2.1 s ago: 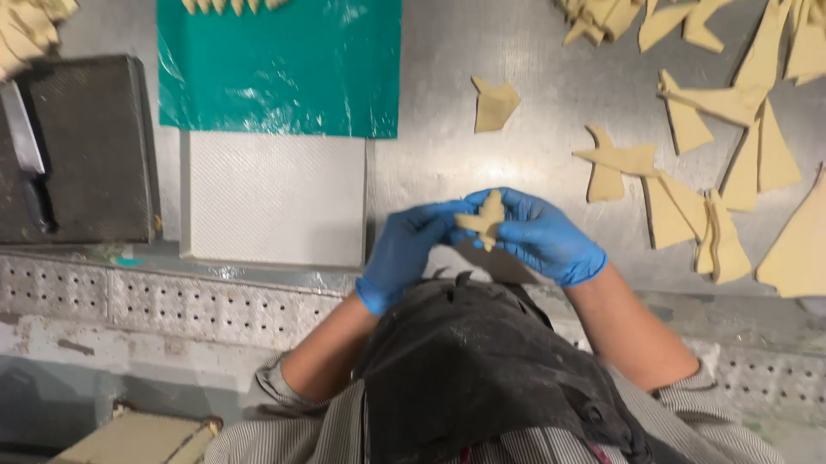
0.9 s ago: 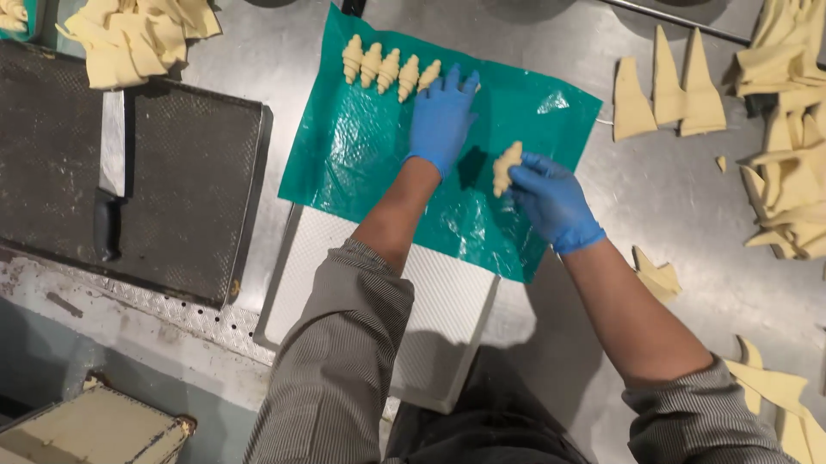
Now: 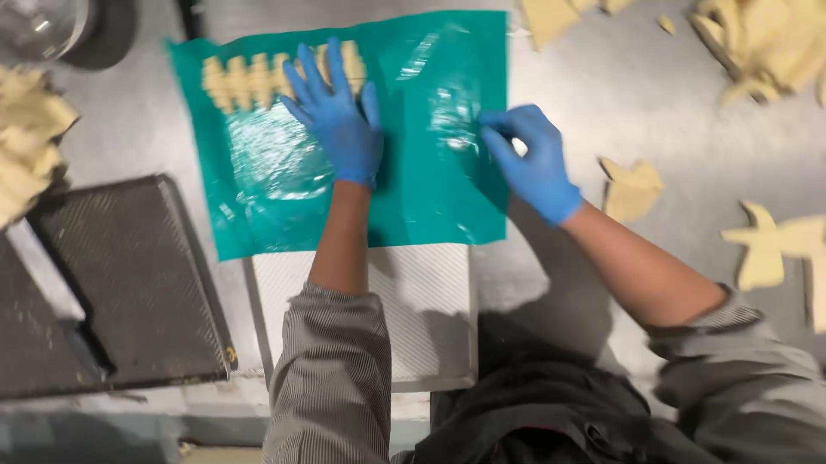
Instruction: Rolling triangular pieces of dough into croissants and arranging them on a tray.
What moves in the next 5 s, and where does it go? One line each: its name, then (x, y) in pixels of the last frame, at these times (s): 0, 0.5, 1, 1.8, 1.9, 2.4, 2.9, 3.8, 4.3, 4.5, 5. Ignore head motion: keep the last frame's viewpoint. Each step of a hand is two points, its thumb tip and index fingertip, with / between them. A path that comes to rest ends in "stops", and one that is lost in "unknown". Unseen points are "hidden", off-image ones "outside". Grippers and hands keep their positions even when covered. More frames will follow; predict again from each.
rolled dough croissant: (327, 67) (342, 84) (342, 84) (342, 84) (342, 84) (342, 84) (342, 84) (342, 84) (342, 84) (342, 84) hidden
croissant dough triangle: (630, 191) (637, 190) (593, 216) (561, 296) (565, 306) (545, 310) (547, 280) (549, 272) (547, 272) (545, 272) (541, 262)
croissant dough triangle: hidden hidden (623, 178) (683, 175) stops
left hand: (382, 83)/(352, 45) (613, 206)/(629, 172) (589, 219)/(577, 213) (538, 311)/(546, 287) (545, 322)/(556, 301) (555, 365)/(558, 332) (562, 371)/(570, 327) (552, 351)/(533, 309) (531, 331)/(536, 325) (530, 340)/(538, 329) (530, 358)/(538, 325)
right hand: (486, 133)/(487, 118) (687, 319)/(687, 309) (658, 258)/(656, 247) (597, 254)/(563, 267) (588, 270)/(551, 277) (547, 306)/(533, 293) (550, 248)/(538, 233) (565, 308)/(572, 292) (558, 335)/(551, 327) (553, 348)/(549, 332) (540, 357)/(545, 323)

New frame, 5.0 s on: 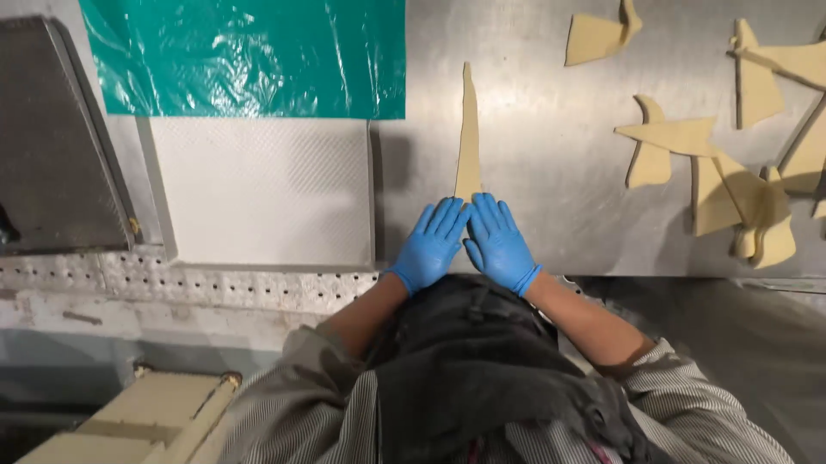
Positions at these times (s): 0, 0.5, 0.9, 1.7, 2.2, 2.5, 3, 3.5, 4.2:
croissant dough triangle: (469, 148) (473, 154) (469, 140) (451, 187) (416, 207) (403, 207) (403, 182) (403, 174) (360, 121)
left hand: (457, 251)/(465, 215) (452, 239)/(459, 205) (429, 225)/(411, 190) (404, 212)/(415, 188) (372, 221)/(380, 196) (359, 222)/(367, 201) (351, 197)/(358, 177) (363, 180)/(371, 163) (336, 118)/(329, 94)
right hand: (468, 252)/(473, 216) (464, 244)/(468, 208) (456, 223)/(452, 187) (464, 178)/(439, 156) (433, 210)/(405, 183) (414, 213)/(391, 184) (418, 186)/(397, 159) (413, 175)/(397, 145) (366, 119)/(352, 103)

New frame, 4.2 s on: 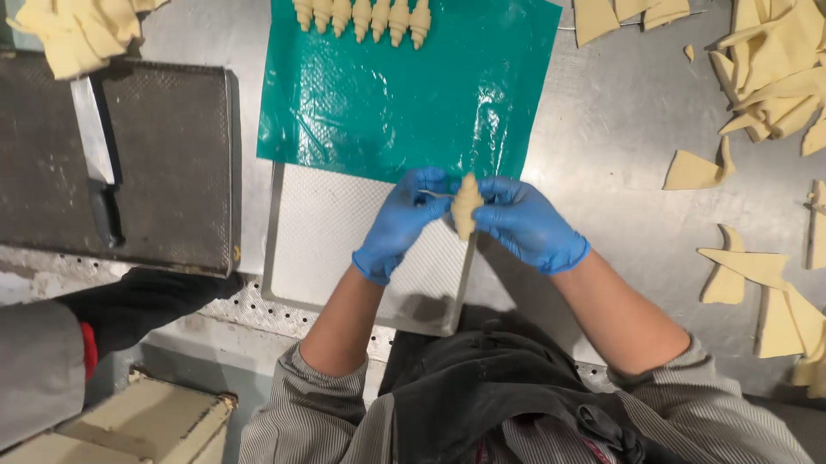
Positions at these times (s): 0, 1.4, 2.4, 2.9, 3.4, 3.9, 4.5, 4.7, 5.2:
croissant dough triangle: (466, 206) (402, 29) stops
croissant dough triangle: (696, 170) (686, 177) (600, 254) (556, 260) (563, 240) (555, 244) (552, 229) (552, 223) (557, 238)
left hand: (443, 199)/(439, 175) (577, 45)/(555, 18) (544, 275)/(548, 279) (553, 339)/(573, 296) (552, 348)/(572, 302) (525, 305)/(531, 289) (520, 301)/(534, 272) (521, 289)/(534, 258) (513, 273)/(518, 239)
right hand: (477, 209)/(462, 190) (678, 180)/(686, 163) (596, 238)/(575, 232) (552, 238)/(540, 238) (565, 177)/(560, 176) (566, 271)/(564, 254) (523, 314)/(534, 281) (527, 299)/(543, 268) (521, 301)/(533, 266)

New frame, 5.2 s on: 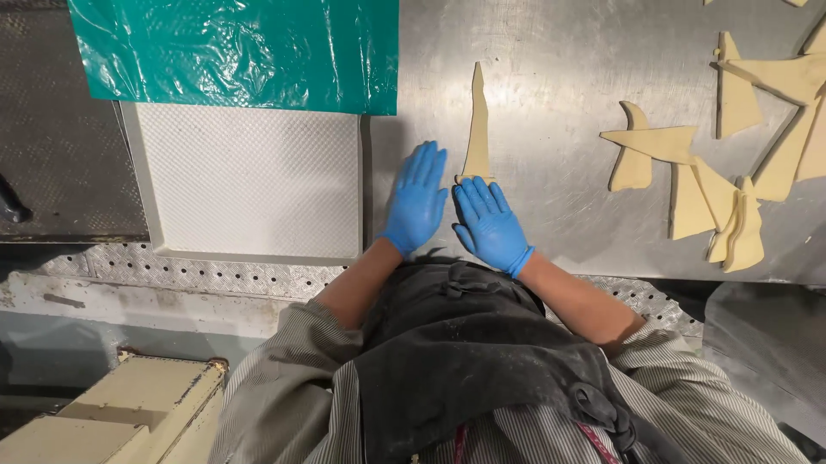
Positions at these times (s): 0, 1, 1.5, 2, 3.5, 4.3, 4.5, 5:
croissant dough triangle: (478, 139) (473, 199) (484, 209) (486, 196) outside outside stops
left hand: (444, 188)/(441, 150) (441, 207)/(447, 204) (443, 209)/(447, 195) (436, 199)/(447, 184) outside outside outside outside
right hand: (459, 217)/(463, 177) (494, 189)/(470, 164) (490, 206)/(468, 178) (498, 200)/(480, 170) outside (445, 20)/(443, 13) (510, 114)/(513, 108) (527, 87)/(517, 90)

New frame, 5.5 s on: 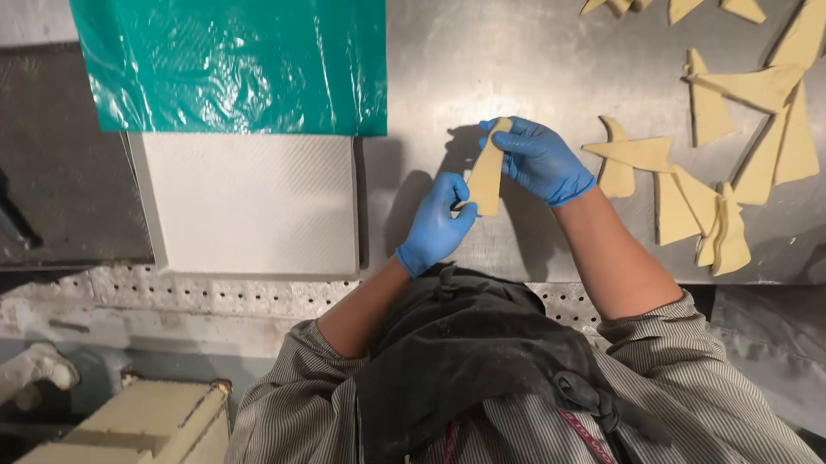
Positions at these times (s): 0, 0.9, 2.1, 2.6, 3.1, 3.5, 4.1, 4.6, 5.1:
croissant dough triangle: (487, 174) (481, 201) (461, 148) (457, 161) (451, 145) (454, 137) (459, 122) (454, 182) (462, 190)
left hand: (472, 203)/(459, 196) (482, 206)/(487, 190) (478, 245)/(489, 203) (448, 215)/(447, 206) (445, 224)/(453, 191) (445, 208)/(453, 175) (429, 213)/(409, 177) (410, 194)/(416, 177) (409, 203)/(420, 185)
right hand: (501, 134)/(485, 127) (491, 162)/(471, 184) (457, 93)/(455, 75) (463, 213)/(462, 200) (457, 223)/(459, 191) (458, 208)/(459, 174) (451, 161)/(445, 142) (463, 178)/(444, 155) (471, 194)/(451, 169)

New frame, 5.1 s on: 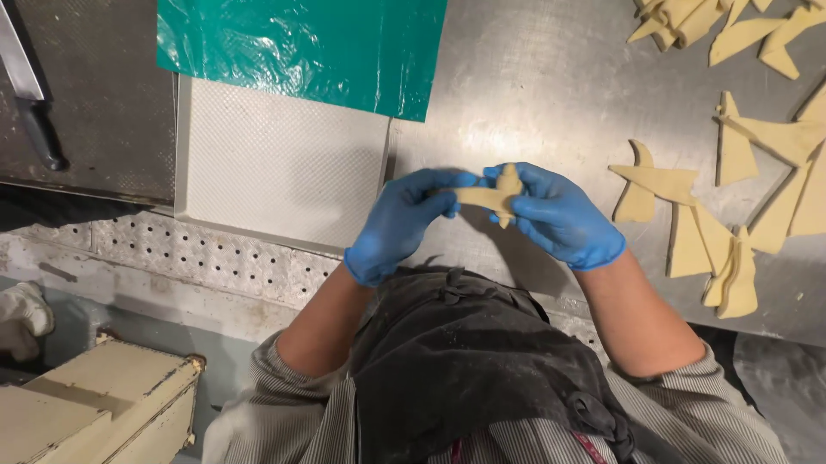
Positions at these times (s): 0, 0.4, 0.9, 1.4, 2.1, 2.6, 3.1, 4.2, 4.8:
croissant dough triangle: (501, 196) (497, 185) (459, 140) outside outside outside outside hidden hidden
croissant dough triangle: hidden hidden outside outside outside outside (522, 132) (492, 168) (483, 161)
left hand: (451, 199)/(464, 183) (451, 182)/(458, 166) (416, 138)/(429, 124) outside outside outside (527, 118)/(522, 109) (495, 258)/(505, 215) (470, 214)/(476, 201)
right hand: (514, 199)/(494, 173) (498, 193)/(478, 165) (463, 146)/(453, 120) outside (478, 43)/(482, 27) (554, 185)/(564, 165) (571, 136)/(536, 156) (504, 102)/(501, 96) (489, 212)/(488, 198)

